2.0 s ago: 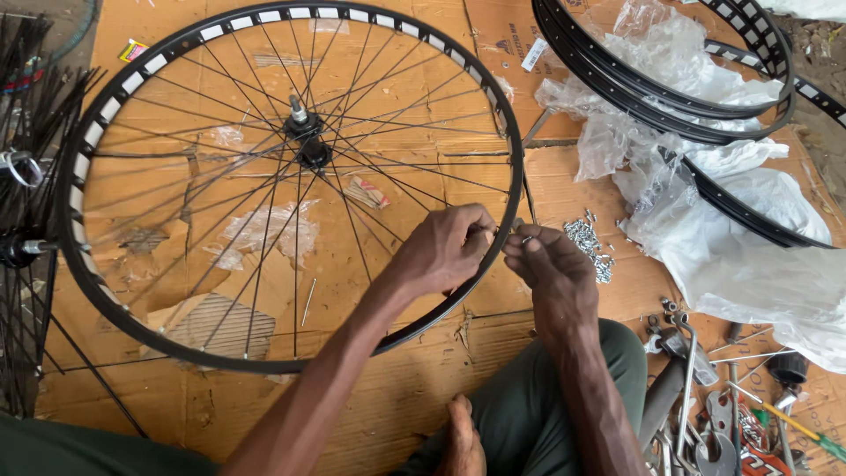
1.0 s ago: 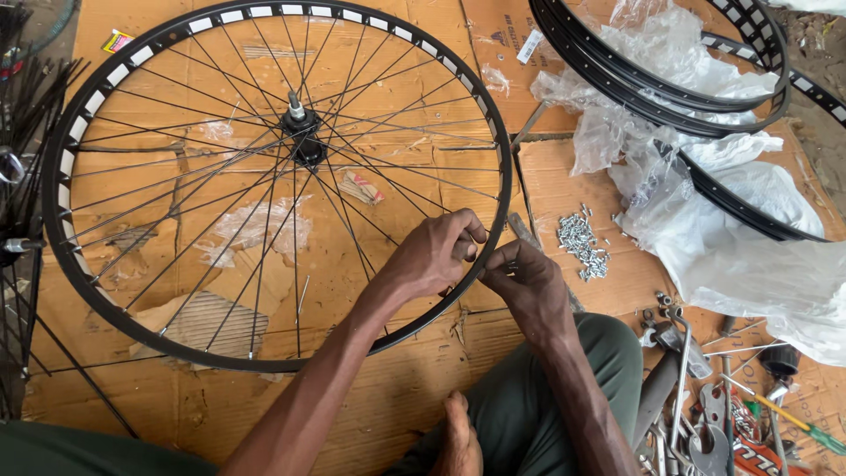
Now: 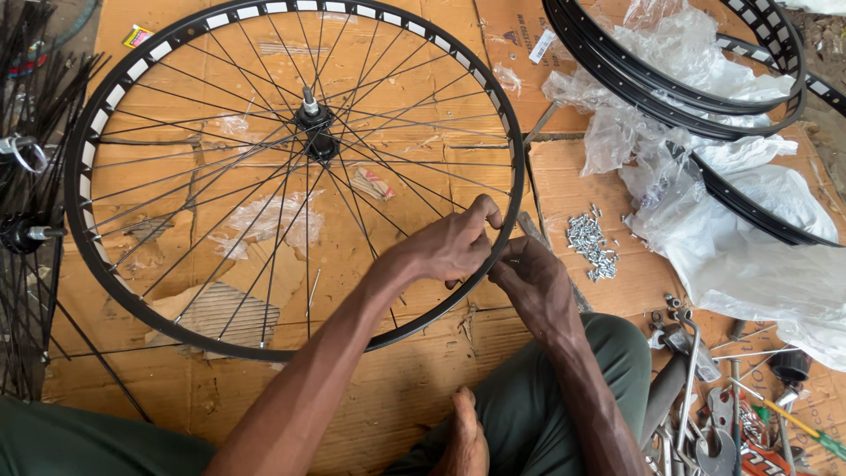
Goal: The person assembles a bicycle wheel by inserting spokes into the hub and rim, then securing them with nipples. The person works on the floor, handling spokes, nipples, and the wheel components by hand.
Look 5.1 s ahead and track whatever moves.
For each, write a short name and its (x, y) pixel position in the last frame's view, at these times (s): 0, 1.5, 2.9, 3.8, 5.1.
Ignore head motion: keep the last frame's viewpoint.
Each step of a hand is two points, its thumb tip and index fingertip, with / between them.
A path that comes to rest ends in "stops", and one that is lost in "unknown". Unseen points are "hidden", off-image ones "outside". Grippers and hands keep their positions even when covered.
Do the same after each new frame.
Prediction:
left hand: (491, 243)/(488, 222) (335, 189)/(310, 160) (450, 259)/(464, 253) (473, 244)/(477, 241) (473, 253)/(470, 233)
right hand: (493, 268)/(495, 261) (497, 263)/(487, 281) (519, 224)/(520, 228) (491, 277)/(498, 272) (486, 275)/(494, 273)

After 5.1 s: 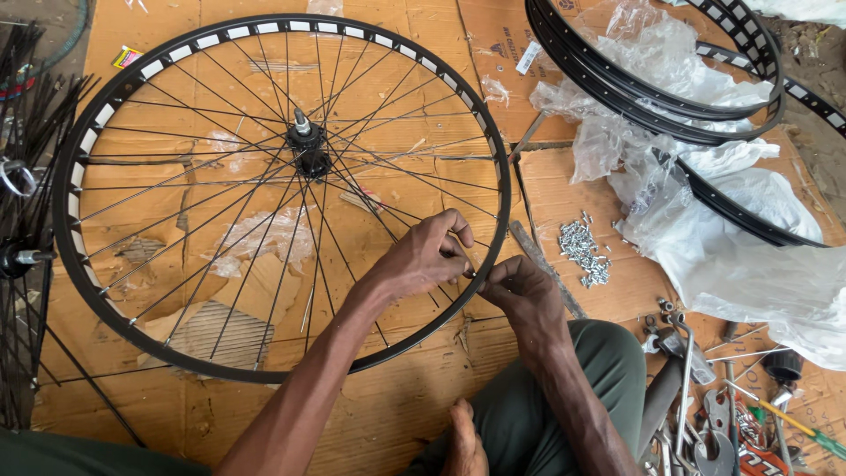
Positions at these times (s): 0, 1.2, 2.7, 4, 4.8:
left hand: (466, 264)/(463, 244) (472, 259)/(469, 229) (461, 266)/(456, 264) (463, 260)/(465, 253) (473, 259)/(477, 239)
right hand: (480, 285)/(488, 283) (512, 269)/(504, 259) (480, 289)/(488, 287) (477, 287)/(490, 283) (503, 246)/(501, 243)

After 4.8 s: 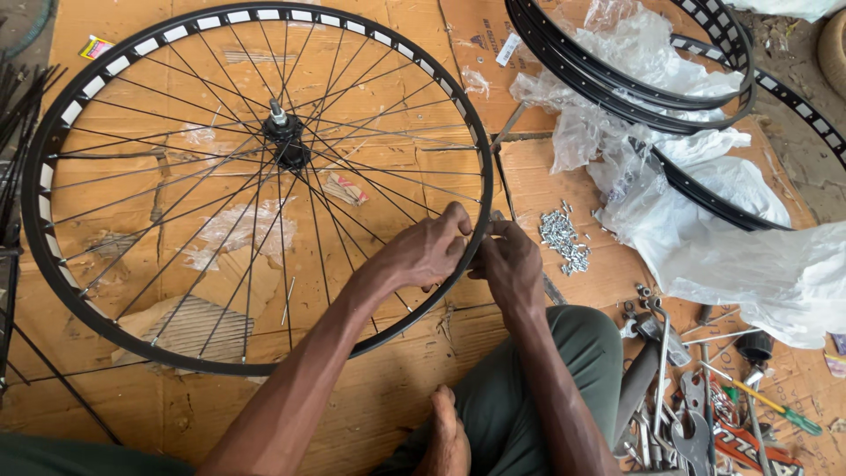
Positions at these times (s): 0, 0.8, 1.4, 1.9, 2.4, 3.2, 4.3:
spoked bicycle wheel: (262, 182) (271, 181) (284, 189) (277, 170) outside hidden outside
bare black rim: (753, 139) (753, 139) (753, 139) (753, 139) (753, 139) (753, 139) (765, 119)
left hand: (455, 249)/(459, 229) (466, 239)/(471, 208) (452, 314)/(446, 280) (422, 294)/(444, 249) outside unknown
right hand: (484, 235)/(483, 233) (501, 232)/(505, 215) (503, 236)/(497, 232) (510, 222)/(505, 215) (491, 227)/(479, 232) (492, 236)/(488, 225) (810, 137)/(809, 137)

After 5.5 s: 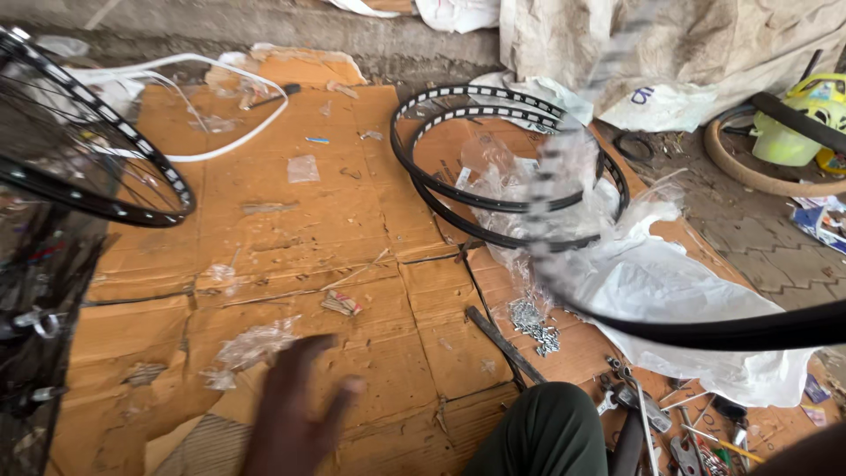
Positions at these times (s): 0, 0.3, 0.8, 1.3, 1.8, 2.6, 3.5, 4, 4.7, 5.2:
spoked bicycle wheel: (40, 119) (40, 119) (40, 119) (40, 119) (40, 119) (40, 119) (40, 119) (40, 119) outside (88, 110)
bare black rim: (714, 198) (432, 155) (269, 87) (344, 95) (290, 16) (244, 158) (315, 330) (367, 357) stops
bare black rim: (496, 148) (496, 148) (496, 148) (496, 148) (496, 148) (496, 148) (532, 156) stops
bare black rim: (518, 180) (518, 180) (518, 180) (518, 180) (518, 180) (518, 180) (549, 169) stops
left hand: (356, 384)/(327, 340) (481, 373)/(436, 320) (371, 270)/(361, 312) (391, 262)/(377, 309) (388, 167)/(358, 193) (243, 184)/(234, 210) (269, 345)/(237, 382) (189, 339)/(125, 379) (60, 122)/outside (45, 60)/(12, 33)
right hand: (821, 103)/(804, 111) (537, 136)/(534, 141) (417, 255)/(410, 240) (374, 327)/(374, 316) (366, 269)/(353, 272) (446, 264)/(463, 219) (572, 233)/(580, 200) (534, 341)/(536, 330) (513, 348)/(523, 327) (516, 351)/(524, 338)

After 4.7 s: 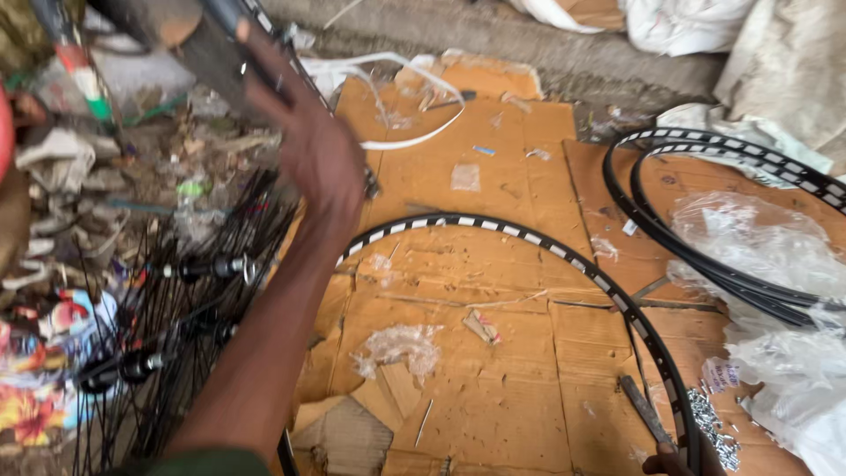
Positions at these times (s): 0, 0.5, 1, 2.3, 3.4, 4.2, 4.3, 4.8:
spoked bicycle wheel: (284, 66) (328, 101) (329, 121) stops
bare black rim: (489, 377) (483, 379) (495, 382) (511, 377) (460, 386) stops
black hub with loose spokes: (211, 328) (211, 328) (211, 328) (211, 328) (211, 328) (238, 312) (241, 302) (308, 177)
black hub with loose spokes: (209, 268) (209, 268) (209, 268) (209, 268) (146, 249) (141, 239) (137, 238) (172, 254)
left hand: (311, 111)/(242, 48) (313, 56)/(299, 32) (237, 120)/(205, 70) (178, 320)/(166, 299) (179, 257)/(160, 259) (167, 256)/(160, 261) (162, 253)/(158, 258) (195, 271)/(169, 265)
right hand: (662, 442)/(678, 420) (664, 446)/(676, 433) (660, 435)/(675, 420) (670, 419)/(681, 406) (280, 321)/(254, 302) (289, 296)/(247, 270) (281, 280)/(249, 256) (400, 161)/(396, 144)

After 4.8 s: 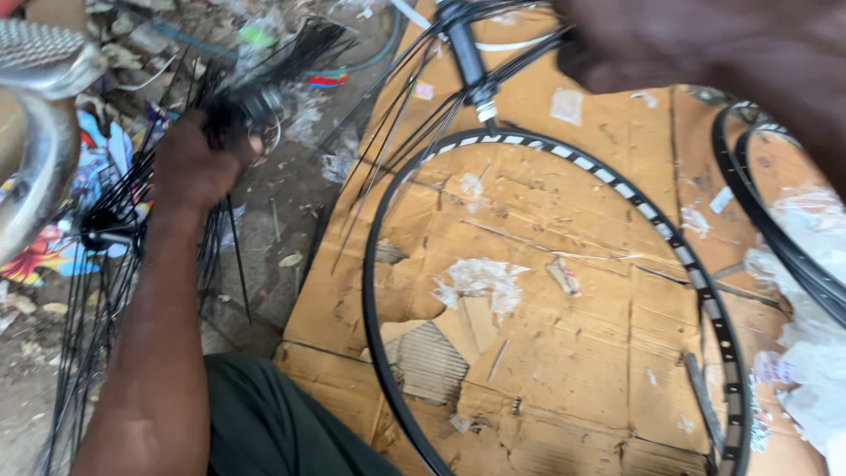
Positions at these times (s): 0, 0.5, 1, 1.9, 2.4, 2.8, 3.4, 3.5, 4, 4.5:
black hub with loose spokes: (467, 56) (760, 63) (777, 251) (600, 249) (599, 242) (598, 249) (623, 264) (625, 261) (614, 261) (611, 258)
black hub with loose spokes: (238, 116) (267, 132) stops
left hand: (261, 144)/(229, 130) (526, 261)/(547, 282) (600, 162)/(665, 155) (542, 172)/(526, 205) (605, 248)/(587, 269) (602, 259)/(586, 274) (616, 263)/(594, 266) (584, 246)/(590, 269) (585, 276)/(590, 273) (579, 286)/(576, 281)
right hand: (574, 64)/(573, 39) (836, 101)/(816, 30) (785, 330)/(800, 285) (585, 421)/(587, 429) outside (806, 346)/(780, 336) (599, 409)/(605, 343) (603, 403)/(601, 340) (574, 396)/(584, 343) (608, 384)/(596, 351)

